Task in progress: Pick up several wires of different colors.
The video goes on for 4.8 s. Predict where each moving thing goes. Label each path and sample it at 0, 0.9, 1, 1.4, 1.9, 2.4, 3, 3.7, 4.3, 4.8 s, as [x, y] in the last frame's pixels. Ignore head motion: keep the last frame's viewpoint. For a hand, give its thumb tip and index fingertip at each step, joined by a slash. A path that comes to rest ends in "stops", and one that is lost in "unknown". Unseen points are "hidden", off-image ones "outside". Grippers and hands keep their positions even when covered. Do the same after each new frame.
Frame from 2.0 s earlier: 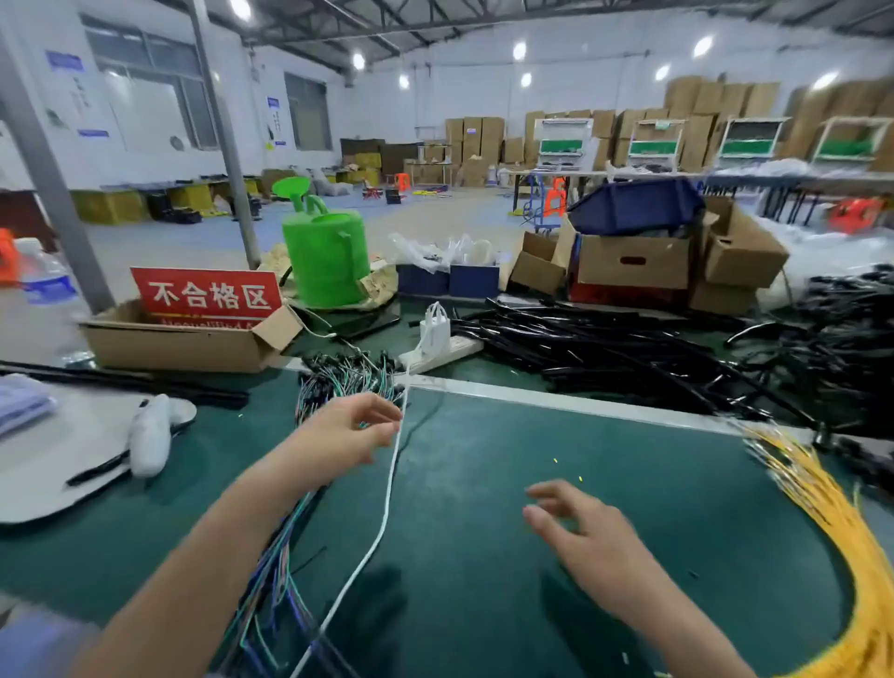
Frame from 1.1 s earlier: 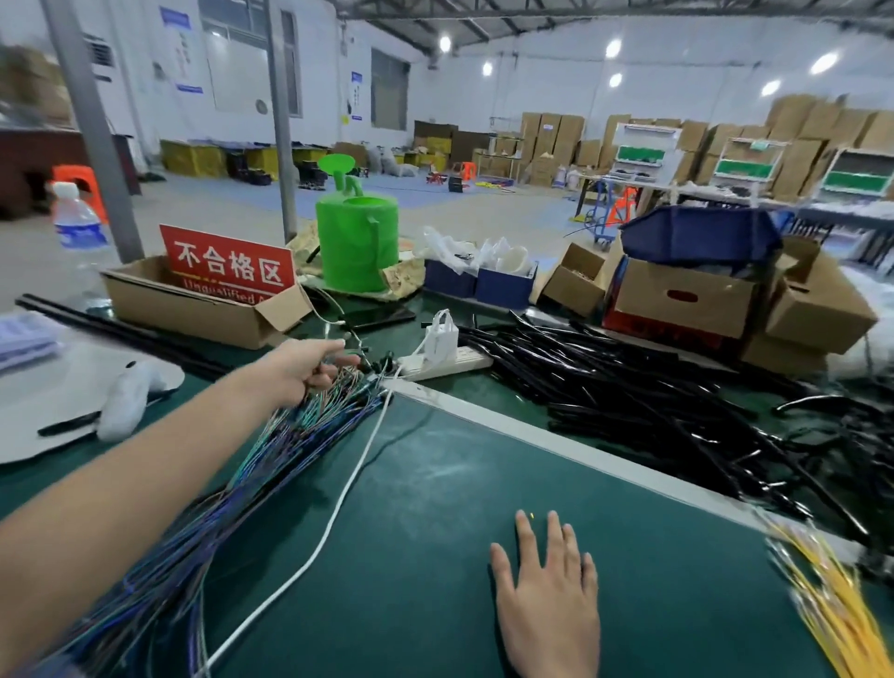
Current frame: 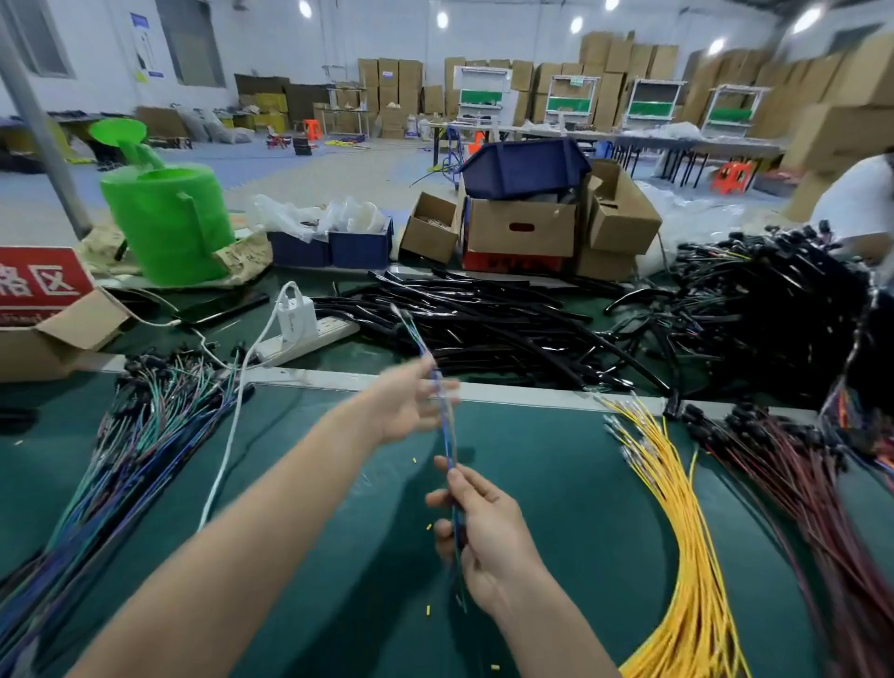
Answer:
bunch of multicolored wires: [447, 433] [449, 431] [450, 430] [451, 430] [451, 429] [458, 436] [466, 429] [527, 424] [496, 432] [494, 440]
left hand: [434, 358]/[451, 376] [462, 442]/[469, 444] [464, 442]/[470, 443] [464, 440]/[473, 442] [471, 447]/[475, 451] [476, 462]/[494, 454] [476, 457]/[487, 469] [485, 473]/[502, 484] [478, 463]/[486, 479] [479, 466]/[489, 480]
right hand: [445, 474]/[429, 468] [579, 456]/[578, 463] [651, 465]/[647, 462] [633, 466]/[647, 464] [544, 278]/[532, 289] [525, 293]/[520, 281] [457, 441]/[449, 451] [504, 433]/[509, 433] [750, 449]/[748, 451] [772, 350]/[784, 352]

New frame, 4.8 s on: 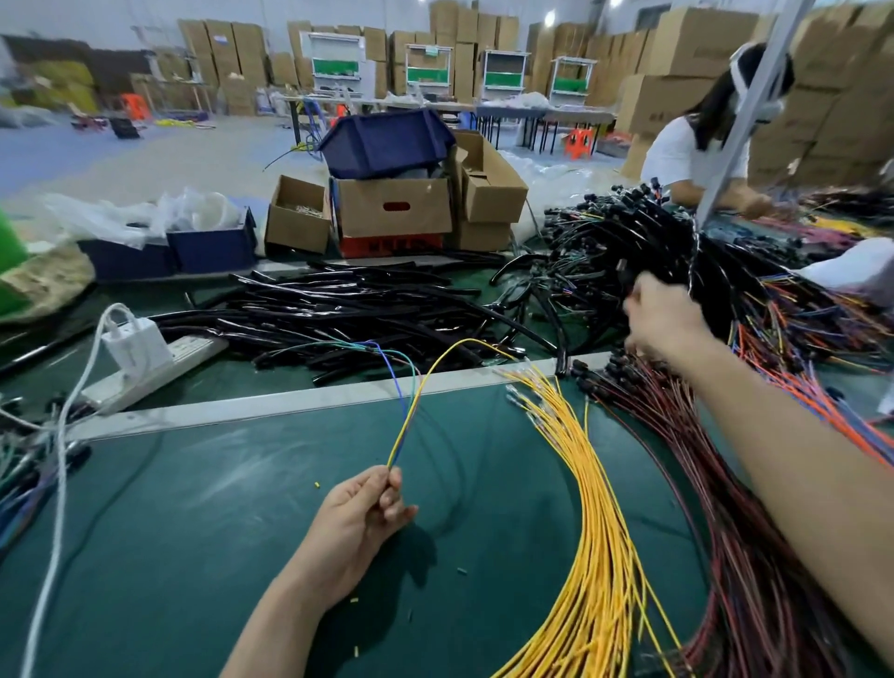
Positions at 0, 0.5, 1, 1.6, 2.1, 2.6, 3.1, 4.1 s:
bunch of multicolored wires: [400, 442] [404, 442] [421, 447] [426, 448] [421, 441] [416, 459] [417, 453] [414, 467]
left hand: [388, 474]/[401, 485] [391, 472]/[404, 491] [403, 479]/[430, 480] [410, 495]/[436, 490] [407, 494]/[417, 504] stops
right hand: [632, 301]/[641, 301] [472, 280]/[463, 289] [455, 354]/[458, 359] [503, 283]/[500, 288] [484, 309]/[484, 319] [728, 404]/[743, 403] [753, 397]/[747, 407] [413, 306]/[425, 313]

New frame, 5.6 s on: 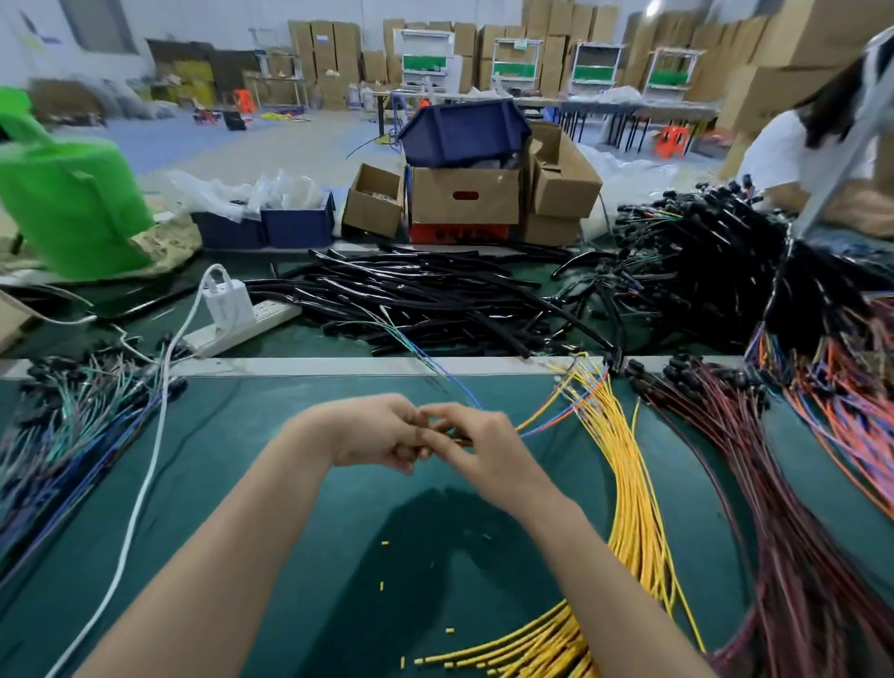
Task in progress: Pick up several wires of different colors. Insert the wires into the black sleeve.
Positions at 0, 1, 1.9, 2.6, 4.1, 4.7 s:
bunch of multicolored wires: [517, 431] [501, 447] [500, 453] [536, 449] [512, 445] [505, 455]
left hand: [436, 442]/[432, 455] [419, 421]/[438, 420] [440, 445]/[445, 443] [454, 307]/[453, 307] [433, 442]/[445, 419] [427, 446]/[449, 416]
right hand: [428, 438]/[420, 416] [460, 444]/[453, 428] [458, 453]/[452, 424] [459, 458]/[464, 461] [463, 451]/[447, 439] [465, 457]/[448, 449]

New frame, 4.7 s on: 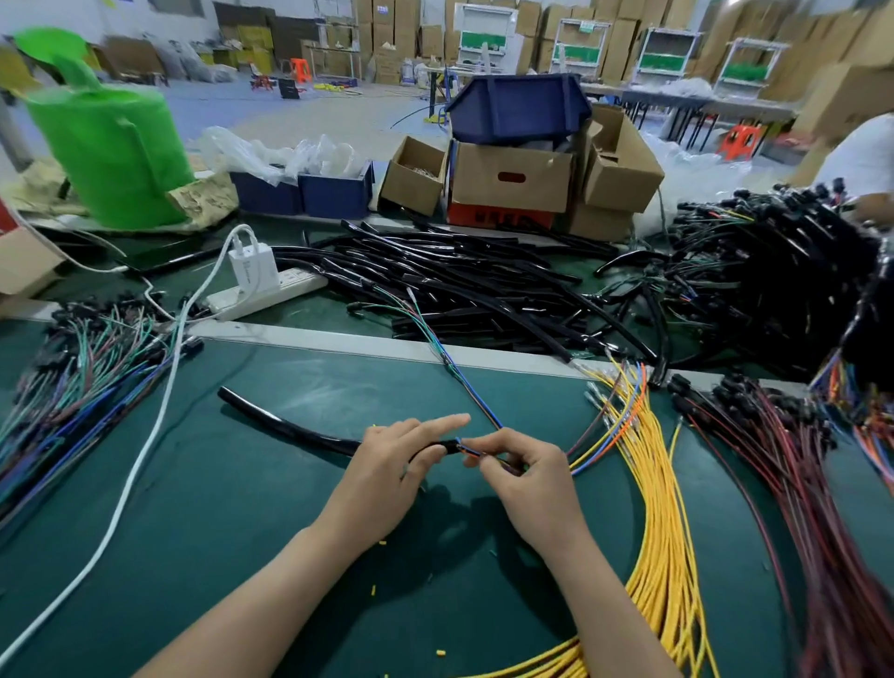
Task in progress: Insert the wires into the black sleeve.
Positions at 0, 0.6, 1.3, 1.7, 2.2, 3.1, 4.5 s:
bunch of multicolored wires: [524, 464] [526, 467] [512, 464] [513, 468] [539, 439] [444, 314] [473, 419]
black sleeve: [335, 445] [343, 442] [341, 443] [351, 447] [349, 449] [241, 362] [300, 444]
left hand: [439, 442]/[467, 413] [451, 456]/[467, 437] [450, 466]/[461, 441] [461, 474]/[468, 458] [475, 443]/[476, 450] [384, 307]/[373, 346] [444, 412]/[448, 429]
right hand: [479, 460]/[461, 450] [476, 462]/[461, 456] [480, 467]/[459, 460] [468, 466]/[474, 467] [498, 416]/[477, 450] [482, 272]/[514, 344] [469, 430]/[464, 416]

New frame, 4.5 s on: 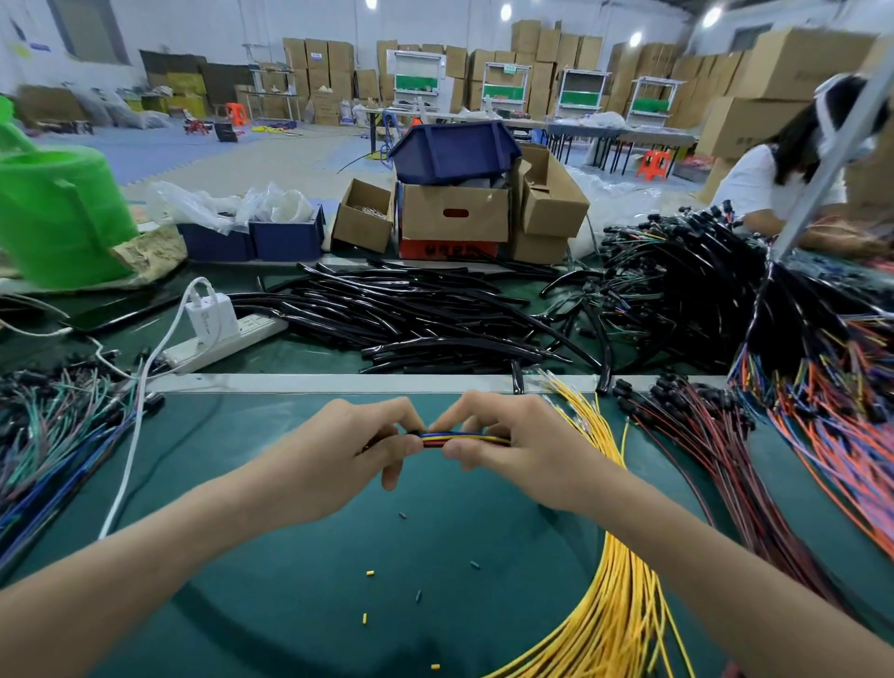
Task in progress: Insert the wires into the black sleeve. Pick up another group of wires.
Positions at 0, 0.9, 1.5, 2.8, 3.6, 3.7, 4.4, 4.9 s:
bunch of multicolored wires: [444, 439] [446, 471] [456, 465] [462, 455] [411, 480] [382, 492] [367, 548] [407, 516]
black sleeve: [286, 482] [302, 524] [312, 502] [289, 491] [278, 515] [311, 513] [388, 558] [419, 530]
left hand: [417, 436]/[423, 452] [438, 469]/[445, 497] [451, 467]/[460, 494] [435, 466]/[403, 474] [441, 479]/[415, 490] [383, 490]/[377, 518] [348, 642]/[374, 575] [93, 483]/[85, 472]
right hand: [442, 450]/[435, 438] [450, 461]/[443, 464] [455, 462]/[453, 469] [448, 490]/[478, 443] [413, 479]/[433, 457] [424, 476]/[436, 455] [466, 430]/[440, 418] [457, 431]/[439, 433]

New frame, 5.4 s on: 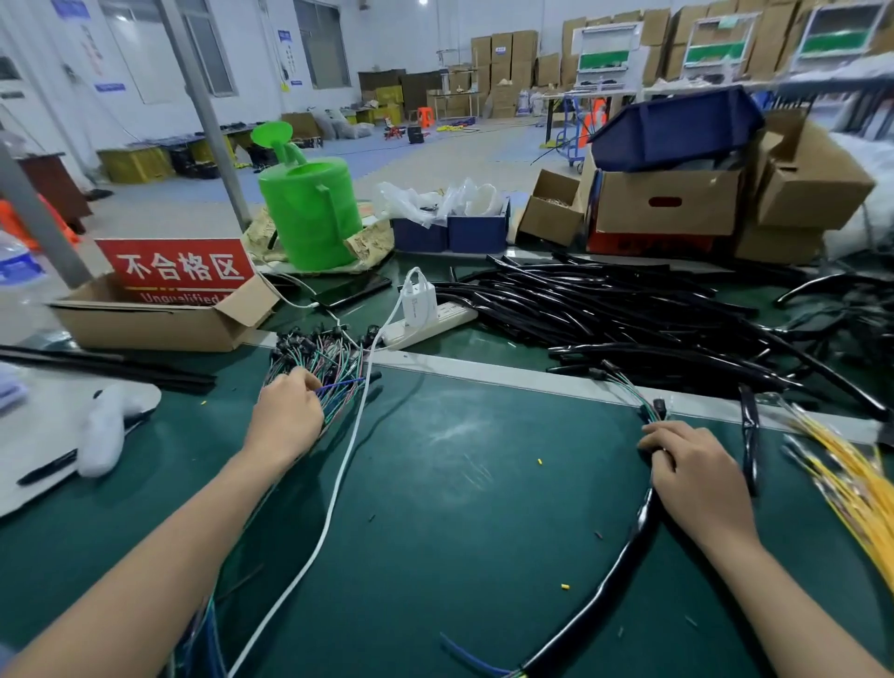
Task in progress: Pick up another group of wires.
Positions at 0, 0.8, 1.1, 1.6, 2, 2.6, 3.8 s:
bunch of blue, green and yellow wires: [265, 468] [238, 432] [461, 466] [645, 451] [574, 428] [570, 450] [581, 460]
left hand: [303, 388]/[316, 387] [265, 310]/[277, 325] [539, 377]/[553, 396] [582, 502]/[598, 537] [555, 456]/[577, 462] [559, 487]/[580, 499] [564, 487]/[573, 491]
right hand: [664, 456]/[642, 457] [662, 455]/[641, 456] [587, 428]/[573, 399] [793, 311]/[783, 308] [796, 448]/[831, 460] [884, 486]/[884, 490] [679, 404]/[678, 392]

